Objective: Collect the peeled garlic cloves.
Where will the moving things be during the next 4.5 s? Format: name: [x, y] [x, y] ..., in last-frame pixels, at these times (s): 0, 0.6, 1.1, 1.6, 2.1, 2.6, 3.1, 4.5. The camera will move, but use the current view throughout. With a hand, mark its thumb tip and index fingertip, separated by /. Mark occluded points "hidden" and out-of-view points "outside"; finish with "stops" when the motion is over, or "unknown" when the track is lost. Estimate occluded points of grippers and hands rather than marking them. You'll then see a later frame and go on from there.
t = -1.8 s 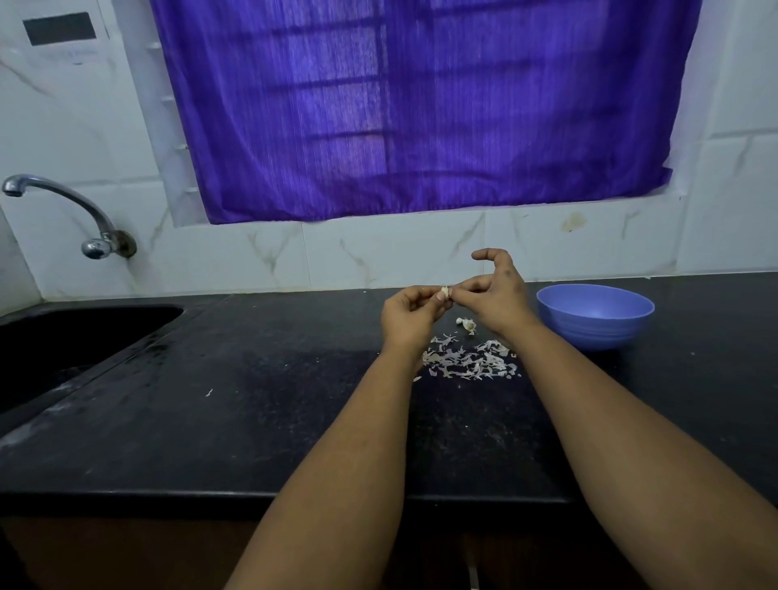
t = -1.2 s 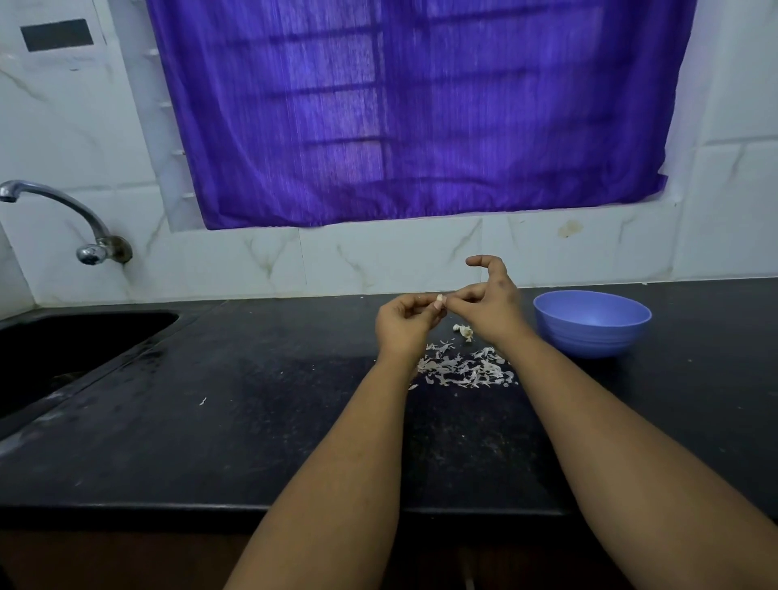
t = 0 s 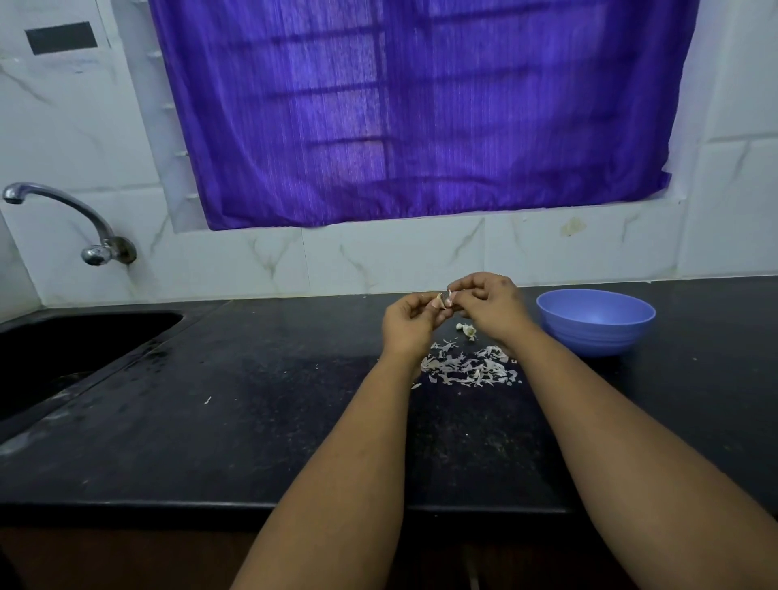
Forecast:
right hand: [450, 297]/[449, 291] [446, 301]/[450, 292] [450, 305]/[450, 306] [447, 304]/[447, 307] [451, 297]/[449, 300] [479, 316]/[462, 318] [451, 312]/[459, 285] [439, 307]/[458, 279]

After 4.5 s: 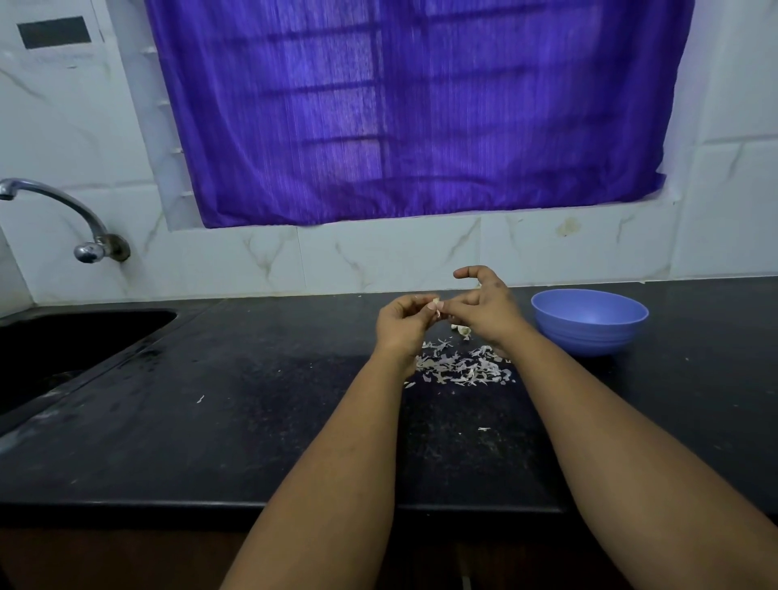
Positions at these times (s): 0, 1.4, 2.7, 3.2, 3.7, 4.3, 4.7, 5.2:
right hand: [434, 306]/[453, 278] [442, 302]/[459, 272] [437, 304]/[460, 275] [459, 300]/[454, 303] [447, 298]/[449, 286] [439, 304]/[454, 274] [444, 300]/[458, 276] [469, 331]/[459, 325]

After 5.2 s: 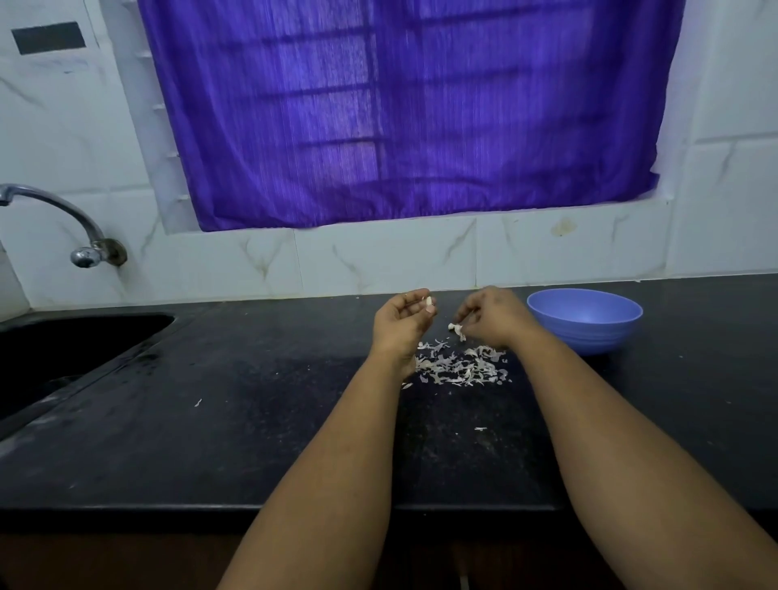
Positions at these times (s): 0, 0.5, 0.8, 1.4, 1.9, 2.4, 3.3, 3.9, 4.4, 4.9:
garlic clove: [429, 302] [440, 307] [439, 307] [486, 286] hidden hidden hidden hidden hidden hidden
pile of garlic skins: [461, 366] [461, 366] [461, 366] [461, 366] [461, 366] [458, 370] [440, 369] [444, 364] stops
left hand: [435, 311]/[430, 295] [443, 317]/[431, 301] [439, 316]/[429, 303] [445, 307]/[447, 326] [405, 340]/[418, 322] [421, 360]/[425, 358] [414, 378]/[409, 377] [414, 349]/[408, 344] [432, 353]/[428, 353] [378, 320]/[364, 325]
right hand: [465, 332]/[455, 326] [455, 313]/[462, 309] [435, 311]/[441, 307] [467, 289]/[471, 294] [572, 279]/[564, 263] [456, 369]/[451, 358] [453, 387]/[455, 370] [456, 335]/[453, 328] [462, 338]/[463, 339] [474, 339]/[496, 326]

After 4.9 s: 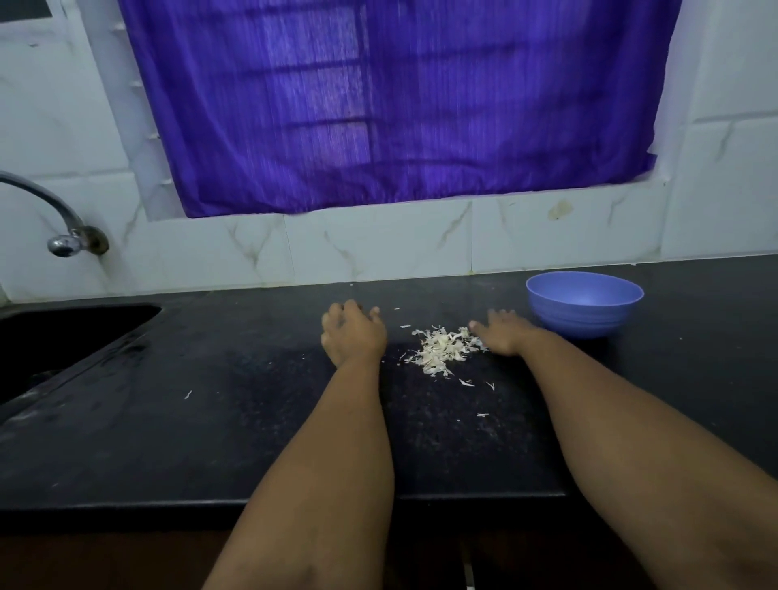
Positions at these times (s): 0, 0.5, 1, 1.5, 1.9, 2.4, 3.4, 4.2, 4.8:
pile of garlic skins: [444, 349] [428, 354] [426, 359] [462, 406] [462, 406] [440, 407] [463, 549] [461, 551] [424, 548]
left hand: [373, 306]/[359, 311] [361, 300]/[350, 310] [341, 281]/[337, 312] [388, 303]/[406, 332] [437, 396]/[456, 434] [452, 558]/outside [456, 503]/[510, 499] [455, 537]/[521, 559] [414, 535]/[487, 563]
right hand: [472, 324]/[493, 310] [419, 324]/[430, 317] [390, 328]/[385, 330] [429, 351]/[428, 358] [540, 360]/[564, 352] [413, 403]/[450, 348] [425, 525]/[412, 518] [426, 439]/[426, 403] [436, 365]/[453, 348]

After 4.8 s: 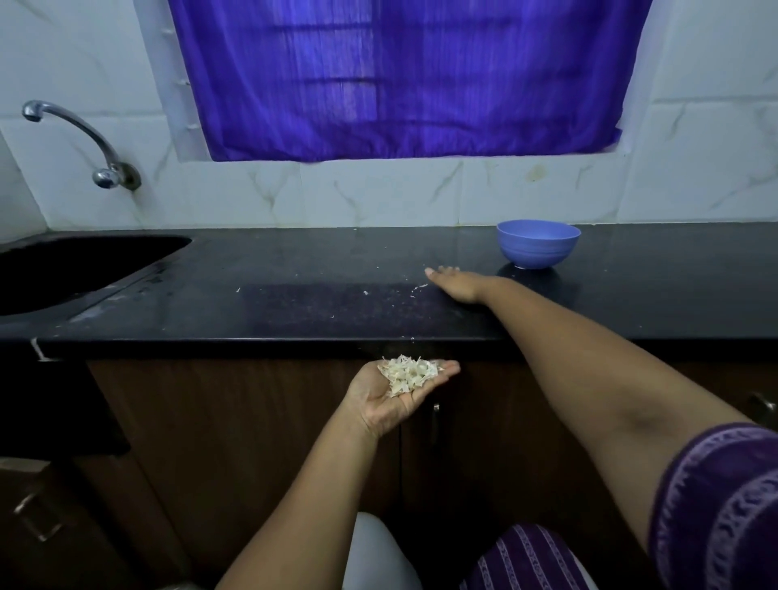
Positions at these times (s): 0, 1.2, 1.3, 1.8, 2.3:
pile of garlic skins: [408, 373] [361, 377] [335, 391] [219, 527] outside
left hand: [403, 367]/[447, 381] [358, 358]/[398, 359] [339, 368]/[373, 360] [63, 531]/[86, 518] outside
right hand: [424, 274]/[437, 269] [337, 334]/[313, 342] [310, 338]/[293, 344] [67, 524]/[52, 536] [69, 545]/[84, 542]

